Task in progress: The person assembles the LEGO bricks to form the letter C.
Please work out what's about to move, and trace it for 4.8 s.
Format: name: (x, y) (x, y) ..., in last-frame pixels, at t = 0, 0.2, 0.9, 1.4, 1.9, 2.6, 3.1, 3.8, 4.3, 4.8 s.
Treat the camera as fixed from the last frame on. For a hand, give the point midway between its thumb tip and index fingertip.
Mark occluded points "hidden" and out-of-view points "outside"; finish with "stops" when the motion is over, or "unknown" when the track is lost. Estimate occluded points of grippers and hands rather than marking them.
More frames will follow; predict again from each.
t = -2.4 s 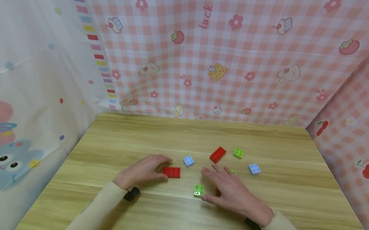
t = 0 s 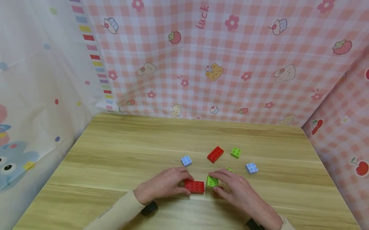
lime green 2x2 LEGO brick: (212, 181) (211, 182) (206, 185) (204, 187) (204, 187) (203, 190) stops
left hand: (191, 184) (191, 185) (190, 185) (190, 185) (190, 185) (188, 189) (187, 183) (186, 163) (188, 158) (189, 158)
right hand: (209, 178) (208, 179) (203, 182) (200, 183) (199, 185) (197, 187) stops

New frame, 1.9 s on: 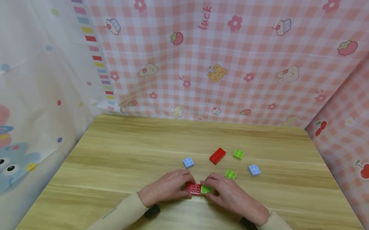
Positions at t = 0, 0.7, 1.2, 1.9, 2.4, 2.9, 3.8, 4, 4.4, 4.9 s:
left hand: (192, 187) (190, 191) (189, 185) (188, 165) (190, 159) (191, 159) (190, 159) (190, 159) (189, 161) (187, 162)

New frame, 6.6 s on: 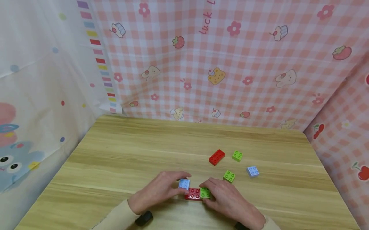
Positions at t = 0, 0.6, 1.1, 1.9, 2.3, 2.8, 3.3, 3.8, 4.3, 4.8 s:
red 2x4 LEGO brick: (195, 194) (195, 194) (195, 194) (195, 194) (195, 194) (197, 195) (198, 194) (197, 194) (200, 193) (207, 194)
lime green 2x2 LEGO brick: (205, 193) (206, 193) (205, 193) (205, 193) (205, 193) (207, 194) (208, 194) (207, 194) (210, 193) (217, 193)
light blue 2x2 LEGO brick: (184, 185) (184, 189) (185, 189) (185, 191) (185, 191) (186, 192) (188, 191) (188, 191) (190, 191) (197, 191)
brown 2x2 LEGO brick: hidden hidden hidden hidden hidden hidden (220, 194) (220, 194) (225, 191) (230, 185)
left hand: (189, 183) (188, 188) (189, 189) (189, 190) (188, 191) (187, 190) (188, 190) (188, 190) (190, 190) (196, 189)
right hand: (200, 191) (199, 190) (199, 191) (200, 191) (199, 191) (203, 191) (213, 190) (216, 191) (221, 187) (226, 182)

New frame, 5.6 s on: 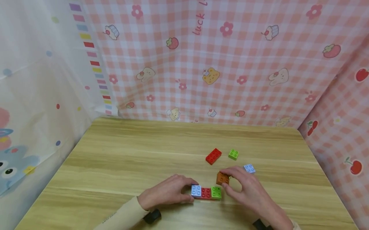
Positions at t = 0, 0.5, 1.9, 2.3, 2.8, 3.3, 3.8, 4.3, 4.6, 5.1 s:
brown 2x2 LEGO brick: (223, 179) (212, 179) (197, 189) stops
right hand: (218, 175) (208, 175) (194, 186) (194, 186) (193, 187) (194, 187) (199, 181) (214, 170) (221, 167) (225, 162)

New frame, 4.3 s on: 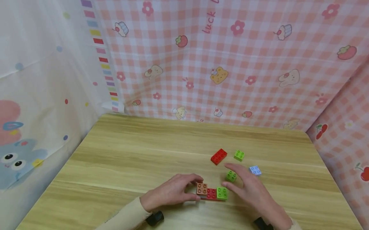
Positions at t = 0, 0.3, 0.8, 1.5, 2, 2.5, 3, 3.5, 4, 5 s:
lime green 2x2 LEGO brick: (231, 176) (231, 176) (231, 176) (231, 176) (231, 175) (232, 174) (234, 170) (232, 170) (228, 172) (219, 177)
right hand: (220, 171) (227, 168) (231, 163) (229, 162) (225, 170) (227, 171) (228, 168) (227, 167) (224, 168) (215, 174)

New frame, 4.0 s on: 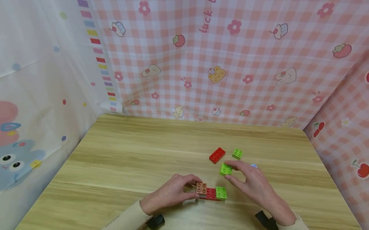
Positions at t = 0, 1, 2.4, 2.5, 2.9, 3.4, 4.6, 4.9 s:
lime green 2x2 LEGO brick: (226, 170) (217, 175) (205, 184) (205, 184) (203, 185) stops
right hand: (222, 167) (213, 172) (202, 182) (202, 182) (200, 183) (199, 185) stops

